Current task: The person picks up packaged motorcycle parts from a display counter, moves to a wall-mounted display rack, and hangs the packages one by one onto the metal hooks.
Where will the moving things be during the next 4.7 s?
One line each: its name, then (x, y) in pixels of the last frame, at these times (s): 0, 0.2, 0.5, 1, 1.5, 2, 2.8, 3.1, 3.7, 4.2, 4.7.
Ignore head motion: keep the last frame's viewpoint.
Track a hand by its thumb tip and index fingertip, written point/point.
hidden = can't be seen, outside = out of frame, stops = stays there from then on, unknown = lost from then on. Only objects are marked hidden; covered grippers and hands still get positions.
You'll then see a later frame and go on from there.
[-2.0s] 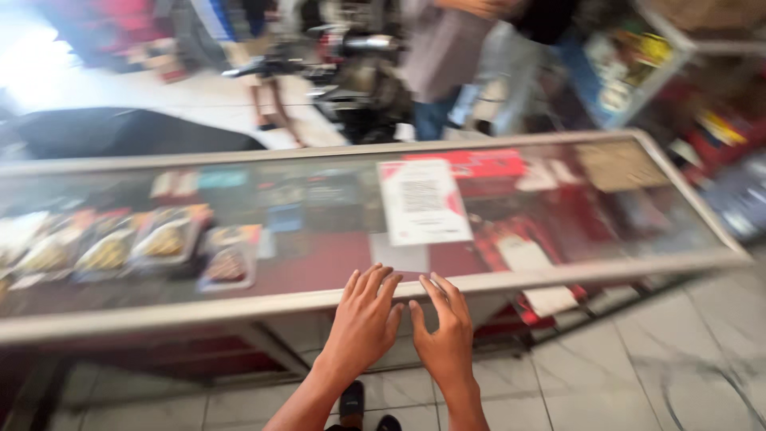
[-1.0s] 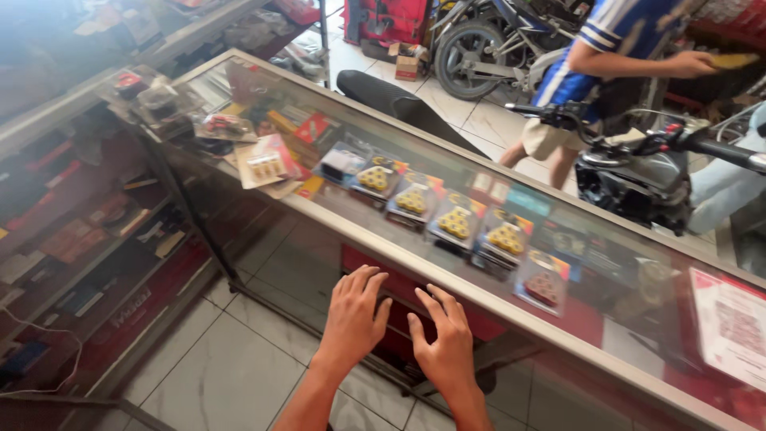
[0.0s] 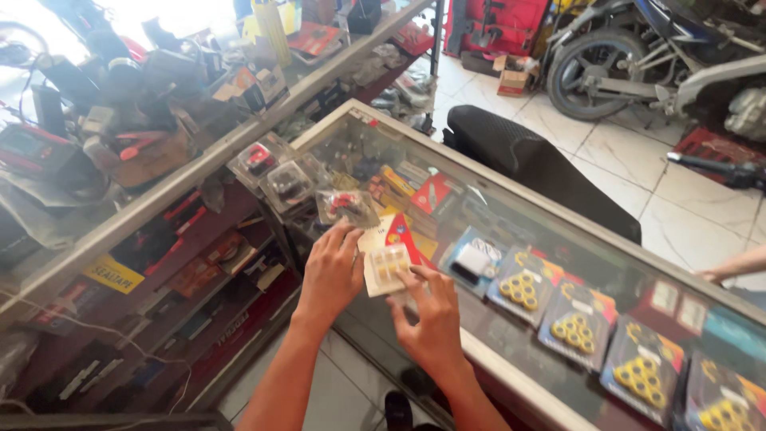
grey blister pack with red block part: (257, 158) (257, 158) (257, 158) (257, 158) (257, 158) (257, 156) (273, 145) (284, 141) (279, 140) stops
grey blister pack with black part: (288, 184) (288, 184) (288, 184) (288, 184) (288, 184) (286, 179) (301, 175) (311, 170) (318, 159) stops
cream and red Yamaha roller pack: (389, 255) (390, 255) (390, 256) (408, 260) (434, 273) stops
left hand: (362, 254)/(359, 229) (354, 234)/(351, 203) (348, 230)/(349, 203) (321, 226)/(322, 203) (246, 195)/(223, 145) (258, 200)/(231, 151) (267, 186)/(246, 133) (277, 183)/(256, 129) (274, 160)/(252, 123) (273, 156)/(240, 121) (306, 234)/(301, 201)
right hand: (392, 303)/(400, 271) (377, 293)/(383, 255) (369, 288)/(380, 247) (352, 267)/(381, 229) (247, 216)/(256, 172) (256, 208)/(250, 170) (275, 202)/(267, 164) (285, 195)/(280, 157) (289, 171)/(288, 149) (301, 172)/(295, 146) (323, 213)/(348, 189)

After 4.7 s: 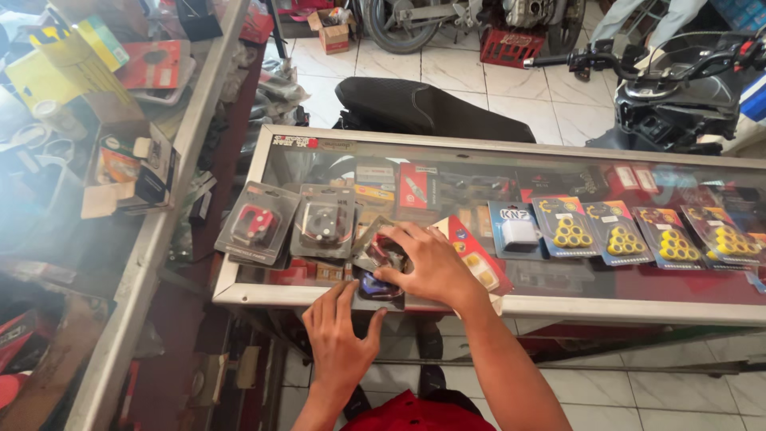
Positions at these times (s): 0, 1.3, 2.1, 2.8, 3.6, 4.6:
grey blister pack with red hook part: (383, 247) (394, 234) (386, 235) (388, 235) stops
cream and red Yamaha roller pack: (475, 262) (475, 262) (475, 262) (475, 262) (456, 255) (458, 244)
left hand: (381, 311)/(354, 281) (385, 272)/(373, 277) (340, 266)/(344, 214) (359, 272)/(350, 214) (481, 326)/(463, 285) (468, 307)/(448, 271)
right hand: (379, 277)/(385, 234) (400, 259)/(411, 245) (385, 278)/(375, 227) (383, 279)/(371, 218) (467, 288)/(472, 244) (464, 288)/(471, 233)

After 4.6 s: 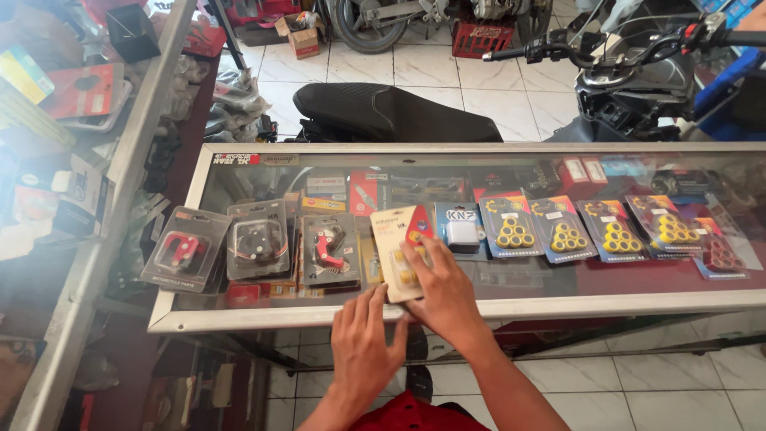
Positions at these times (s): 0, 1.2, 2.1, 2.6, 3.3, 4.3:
blue KNZ pack with white part: (460, 227) (457, 230) (455, 230) (458, 218) (484, 237) outside
left hand: (403, 319)/(380, 285) (430, 290)/(434, 274) (426, 252)/(410, 209) (439, 229)/(425, 208) (473, 254)/(462, 223) outside
right hand: (403, 299)/(404, 244) (460, 256)/(454, 218) (466, 260)/(455, 215) (460, 238)/(466, 203) (490, 267)/(537, 241) outside

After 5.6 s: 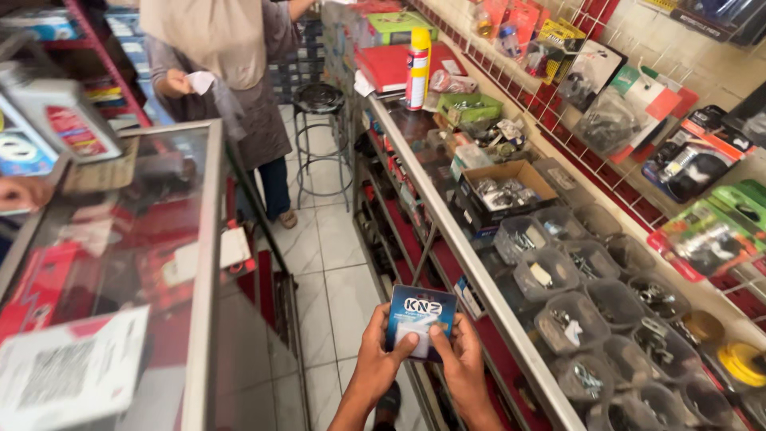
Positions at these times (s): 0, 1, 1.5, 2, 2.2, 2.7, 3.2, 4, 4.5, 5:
blue KNZ pack with white part: (420, 322) (450, 131) (452, 56) outside outside outside outside outside stops
left hand: (417, 334)/(407, 306) (455, 118)/(455, 120) (460, 48)/(460, 44) outside outside outside outside outside outside outside
right hand: (434, 327)/(433, 319) (459, 140)/(458, 139) (470, 53)/(480, 46) outside outside outside outside outside outside outside

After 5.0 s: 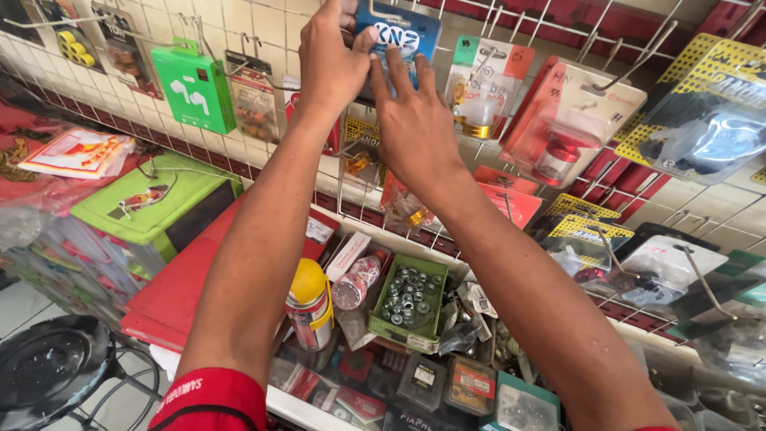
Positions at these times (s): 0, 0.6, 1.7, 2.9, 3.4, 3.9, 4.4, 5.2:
left hand: (373, 31)/(360, 11) (359, 78)/(347, 42) outside unknown
right hand: (402, 123)/(380, 57) (394, 144)/(380, 86) outside unknown

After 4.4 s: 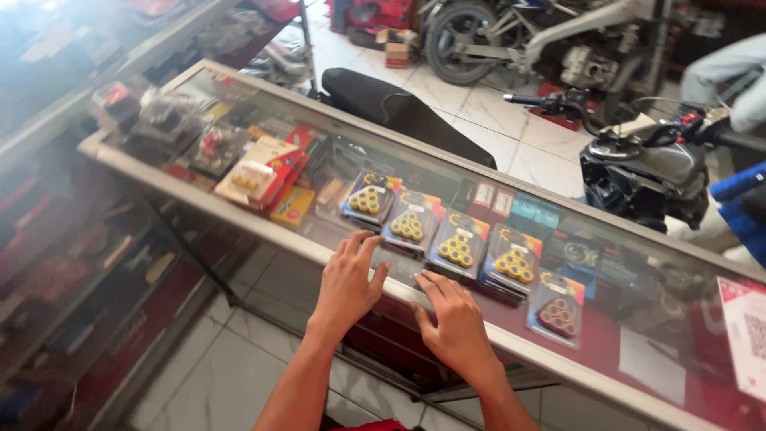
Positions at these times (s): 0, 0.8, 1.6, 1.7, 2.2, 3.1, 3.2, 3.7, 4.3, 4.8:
dark blister pack of yellow rollers: (370, 198) (370, 194) (372, 197) (372, 197) (367, 197) (469, 314) (505, 342) outside outside outside
left hand: (386, 265)/(380, 238) (377, 202)/(351, 190) (376, 204)/(352, 187) (377, 203)/(353, 187) (369, 206)/(358, 198) (428, 367)/(468, 249) (463, 386)/(516, 269) outside outside outside
right hand: (414, 306)/(418, 276) (352, 236)/(373, 204) (372, 243)/(372, 218) (375, 246)/(375, 222) (376, 248)/(378, 227) (467, 341)/(477, 330) (499, 374)/(510, 362) outside outside outside

